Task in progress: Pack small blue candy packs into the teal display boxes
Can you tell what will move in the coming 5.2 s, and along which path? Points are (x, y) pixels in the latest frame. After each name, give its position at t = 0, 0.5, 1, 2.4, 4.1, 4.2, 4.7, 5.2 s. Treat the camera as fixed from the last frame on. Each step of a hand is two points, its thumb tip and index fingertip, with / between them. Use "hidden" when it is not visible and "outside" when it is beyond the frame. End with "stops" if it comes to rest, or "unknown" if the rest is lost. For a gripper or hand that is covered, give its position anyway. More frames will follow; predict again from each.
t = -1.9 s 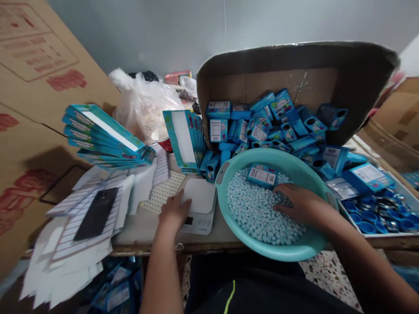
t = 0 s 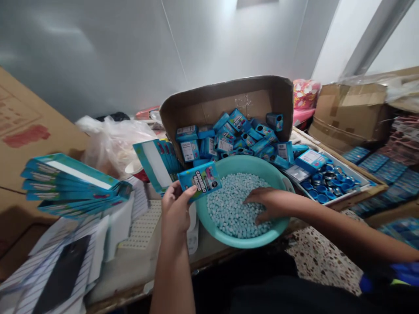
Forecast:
blue candy tin: (200, 181) (215, 171) (216, 177) (217, 178) hidden (223, 178) (223, 180) (226, 183)
handful of pale blue candies: hidden hidden hidden hidden (221, 208) (220, 208) (239, 187) (233, 166)
left hand: (197, 186)/(186, 179) (221, 180)/(210, 169) (221, 184)/(206, 168) (223, 186)/(216, 173) unknown
right hand: (258, 224)/(243, 205) (228, 181)/(224, 179) (234, 236)/(224, 206) (232, 197)/(227, 181) (226, 221)/(219, 212) (226, 219)/(219, 211) (234, 199)/(232, 194) (226, 160)/(230, 153)

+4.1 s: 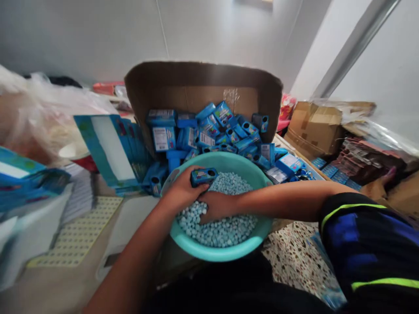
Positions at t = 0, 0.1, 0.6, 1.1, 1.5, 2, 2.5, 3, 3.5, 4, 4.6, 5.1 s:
handful of pale blue candies: (195, 212) (194, 212) (221, 187) (216, 163) (212, 168) (212, 166) (212, 165) (210, 170) (211, 169) (211, 170) (210, 172) (203, 170)
right hand: (200, 228)/(192, 216) (200, 226)/(193, 216) (213, 201)/(211, 195) (209, 154)/(214, 148) (205, 156)/(209, 153) unknown

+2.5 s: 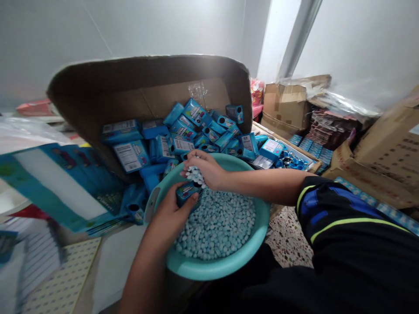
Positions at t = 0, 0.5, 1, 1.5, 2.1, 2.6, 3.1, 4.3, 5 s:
blue candy tin: (188, 193) (188, 196) (187, 197) (190, 196) (191, 195) (189, 198) (186, 196) (163, 191) (180, 193)
handful of pale blue candies: (194, 175) (193, 182) (194, 181) (194, 183) (193, 185) (184, 187) (190, 187) hidden hidden
left hand: (196, 192)/(190, 184) (197, 196)/(188, 183) (198, 200)/(190, 187) (200, 196)/(192, 184) (199, 196)/(193, 181) (197, 196)/(191, 183) (195, 198)/(187, 184) (173, 190)/(156, 182) (187, 195)/(175, 181)
right hand: (181, 161)/(190, 161) (183, 170)/(188, 168) (185, 170)/(190, 170) (181, 163)/(191, 177) (180, 158)/(185, 175) (182, 172)/(182, 188) (182, 191)/(162, 185) unknown

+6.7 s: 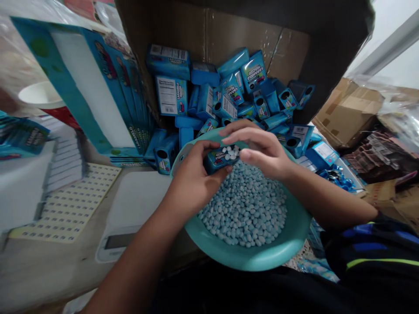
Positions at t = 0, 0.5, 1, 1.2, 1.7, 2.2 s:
blue candy tin: (221, 159) (211, 155) (215, 158) (216, 158) (216, 159) (215, 155)
handful of pale blue candies: (230, 153) (217, 146) (223, 148) (225, 150) hidden hidden
left hand: (233, 166)/(222, 147) (226, 160)/(213, 142) (227, 163)/(216, 145) (227, 164)/(216, 147) (228, 163)/(217, 147) (227, 161)/(214, 144)
right hand: (239, 154)/(223, 148) (228, 153)/(226, 153) (231, 147)/(227, 150) (230, 149)/(227, 153) (226, 154)/(221, 158) (232, 148)/(219, 135)

